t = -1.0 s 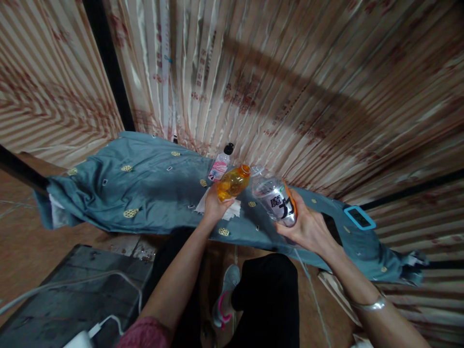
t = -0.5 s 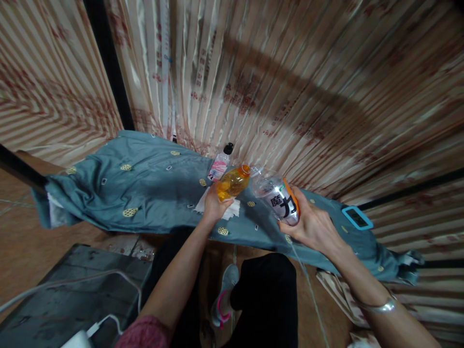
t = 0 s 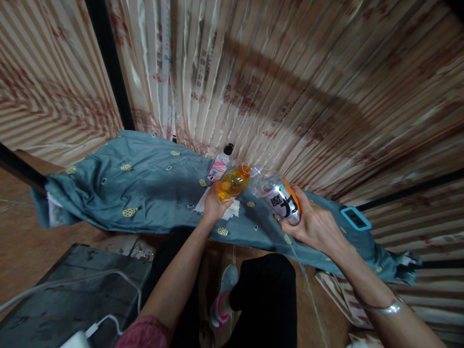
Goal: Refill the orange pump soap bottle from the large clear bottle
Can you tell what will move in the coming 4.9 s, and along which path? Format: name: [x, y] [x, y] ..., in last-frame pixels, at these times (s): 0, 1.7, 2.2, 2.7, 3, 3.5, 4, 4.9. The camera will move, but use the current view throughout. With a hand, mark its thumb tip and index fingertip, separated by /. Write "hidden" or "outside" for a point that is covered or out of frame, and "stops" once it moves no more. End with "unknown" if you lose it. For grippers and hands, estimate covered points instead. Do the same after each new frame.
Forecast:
large clear bottle with silver and orange label: [281, 200] [283, 201] [278, 198] [274, 209] [272, 231] [267, 251] [276, 235] [267, 226]
left hand: [231, 200]/[222, 183] [231, 200]/[222, 183] [230, 199]/[220, 182] [228, 197]/[208, 172] [238, 221]/[225, 193] [281, 264]/[265, 232] unknown
right hand: [283, 219]/[291, 185] [285, 218]/[292, 186] [285, 220]/[289, 186] [271, 225]/[284, 195] [263, 244]/[287, 215] [286, 295]/[283, 249] [303, 277]/[279, 249] [288, 257]/[273, 241]

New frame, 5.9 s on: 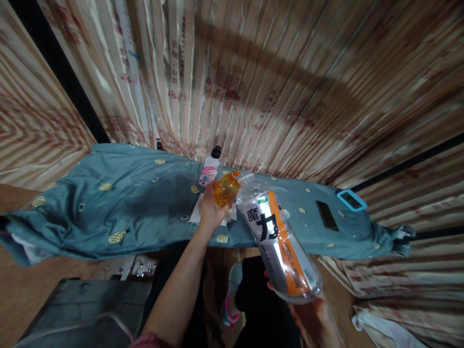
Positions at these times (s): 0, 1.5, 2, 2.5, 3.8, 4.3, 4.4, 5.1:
left hand: [232, 200]/[220, 184] [233, 181]/[228, 173] stops
right hand: [311, 295]/[292, 261] [307, 290]/[293, 259] [311, 301]/[289, 267] [306, 306]/[290, 275] [305, 299]/[288, 266] [304, 301]/[285, 262] [305, 301]/[286, 261] [308, 302]/[287, 264]

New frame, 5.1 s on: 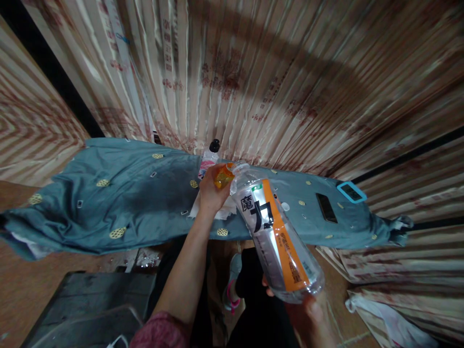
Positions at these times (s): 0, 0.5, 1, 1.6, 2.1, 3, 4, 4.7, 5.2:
right hand: [306, 296]/[286, 258] [307, 294]/[288, 259] [304, 297]/[287, 258] [303, 298]/[288, 257] [304, 295]/[288, 253] [299, 295]/[285, 254] [297, 296]/[286, 257] [300, 296]/[286, 254] [296, 300]/[285, 251]

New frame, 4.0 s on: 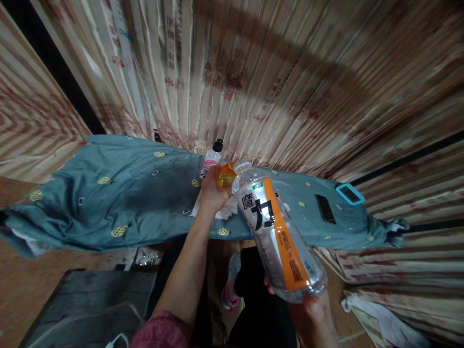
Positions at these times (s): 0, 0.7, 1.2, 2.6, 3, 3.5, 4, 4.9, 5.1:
right hand: [301, 295]/[289, 257] [304, 295]/[288, 253] [300, 299]/[287, 251] [302, 273]/[279, 248] [284, 258]/[275, 241] unknown

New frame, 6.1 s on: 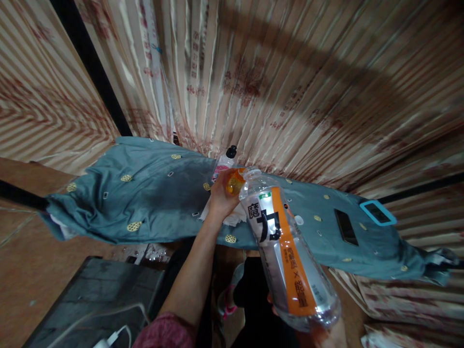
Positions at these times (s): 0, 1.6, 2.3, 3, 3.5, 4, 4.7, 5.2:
right hand: [311, 325]/[299, 272] [308, 295]/[302, 269] [322, 320]/[303, 275] [317, 317]/[305, 273] [318, 318]/[303, 273] [315, 311]/[303, 272] [312, 309]/[301, 279] [300, 295]/[297, 273]

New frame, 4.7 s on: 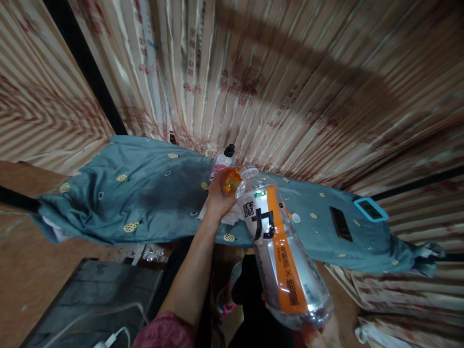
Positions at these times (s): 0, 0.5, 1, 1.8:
right hand: [309, 303]/[298, 275] [298, 290]/[294, 269] [298, 300]/[285, 274] [293, 292]/[285, 272]

